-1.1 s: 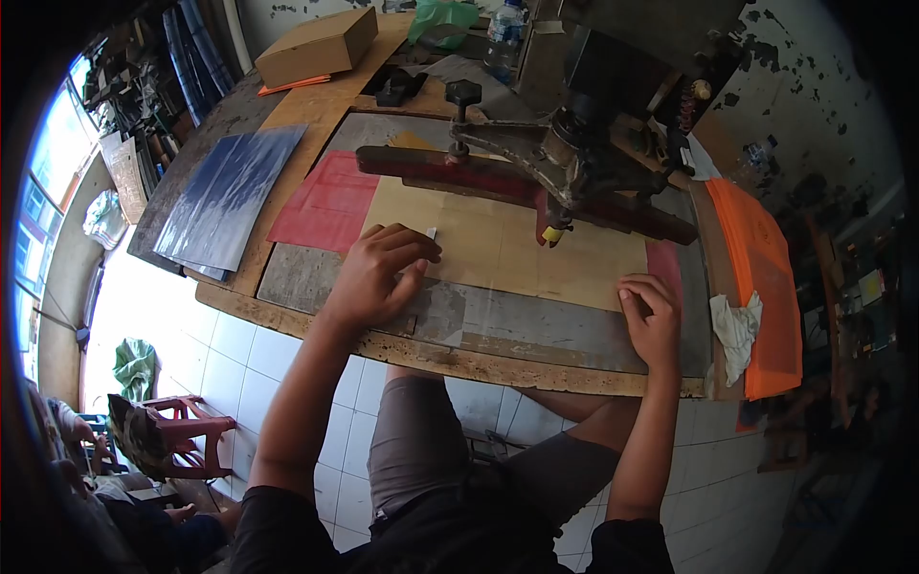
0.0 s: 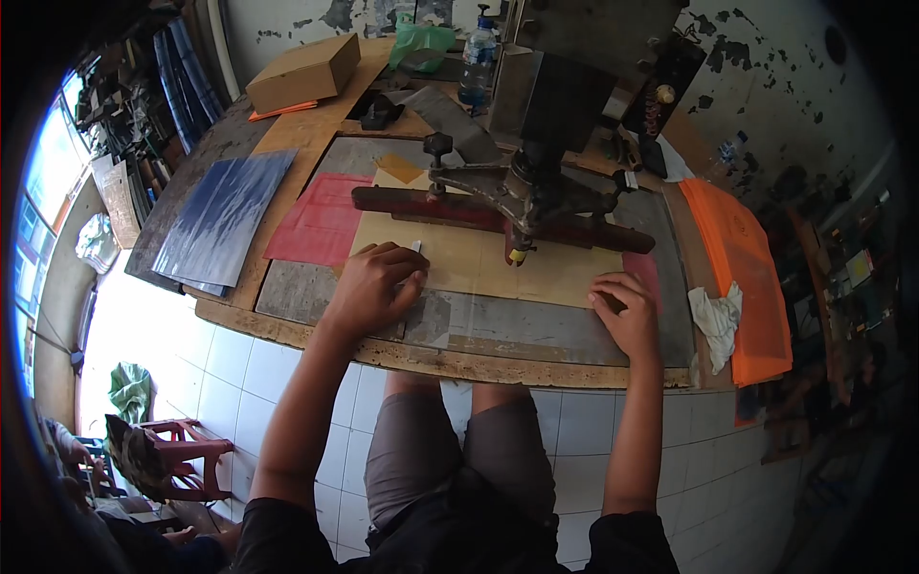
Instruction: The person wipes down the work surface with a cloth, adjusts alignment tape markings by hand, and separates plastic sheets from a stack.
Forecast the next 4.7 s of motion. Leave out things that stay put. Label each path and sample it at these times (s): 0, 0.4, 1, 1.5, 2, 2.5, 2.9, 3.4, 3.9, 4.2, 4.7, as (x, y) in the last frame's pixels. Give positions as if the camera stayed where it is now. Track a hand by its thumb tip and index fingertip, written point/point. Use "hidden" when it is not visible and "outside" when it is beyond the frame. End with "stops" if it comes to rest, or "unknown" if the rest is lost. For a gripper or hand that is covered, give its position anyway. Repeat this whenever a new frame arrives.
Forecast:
clear plastic sheet: (495, 284) (495, 284) (495, 284) (495, 284) (495, 284) (495, 284) (495, 284) (499, 261) (494, 278) stops
left hand: (415, 278)/(420, 272) (408, 291)/(414, 281) (344, 294)/(360, 288) (344, 296)/(357, 293) (343, 294)/(356, 293) (343, 295)/(356, 296) (355, 291)/(361, 290) (426, 220)/(418, 195) (360, 264)/(357, 274) (349, 258)/(349, 279) (328, 260)/(340, 282)
right hand: (595, 296)/(597, 289) (596, 309)/(600, 298) (630, 331)/(631, 332) (636, 331)/(634, 333) (634, 332)/(633, 334) (631, 331)/(631, 336) (613, 323)/(621, 312) (578, 245)/(591, 220) (642, 273)/(646, 299) (662, 277)/(657, 302) (677, 299)/(660, 319)

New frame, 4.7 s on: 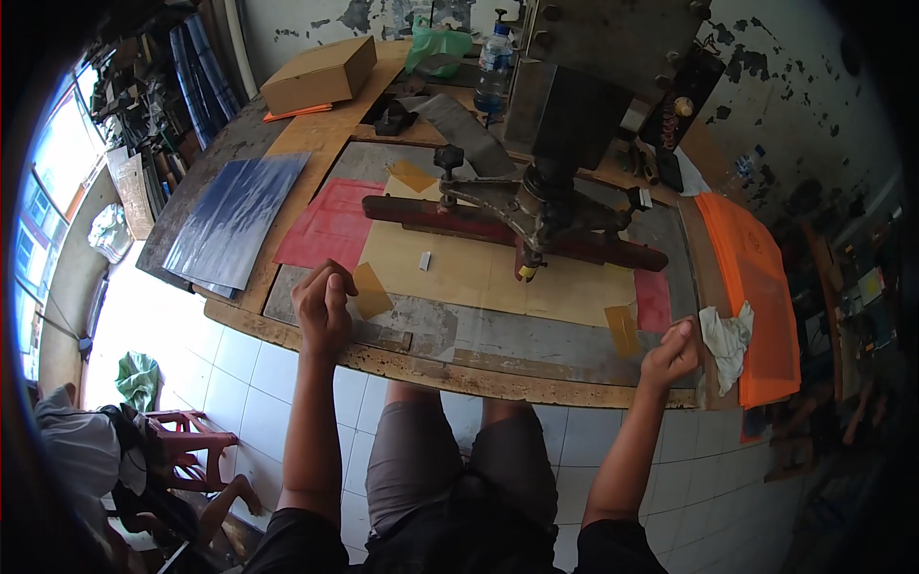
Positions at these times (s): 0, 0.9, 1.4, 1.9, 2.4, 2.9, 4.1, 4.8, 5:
clear plastic sheet: (503, 294) (503, 294) (503, 294) (503, 294) (513, 271) (512, 279) stops
left hand: (335, 270)/(346, 292) (341, 273)/(348, 294) (361, 276)/(357, 290) (406, 285)/(401, 267) (439, 237)/(441, 215) (435, 238)/(436, 220) (472, 276)/(475, 254) (444, 254)/(438, 245) (439, 251)/(433, 243)
right hand: (687, 321)/(670, 340) (684, 322)/(666, 341) (677, 316)/(662, 336) (599, 291)/(614, 267) (592, 261)/(598, 244) (600, 263)/(603, 259) (560, 299)/(574, 253) (594, 294)/(612, 260) (602, 293)/(618, 262)

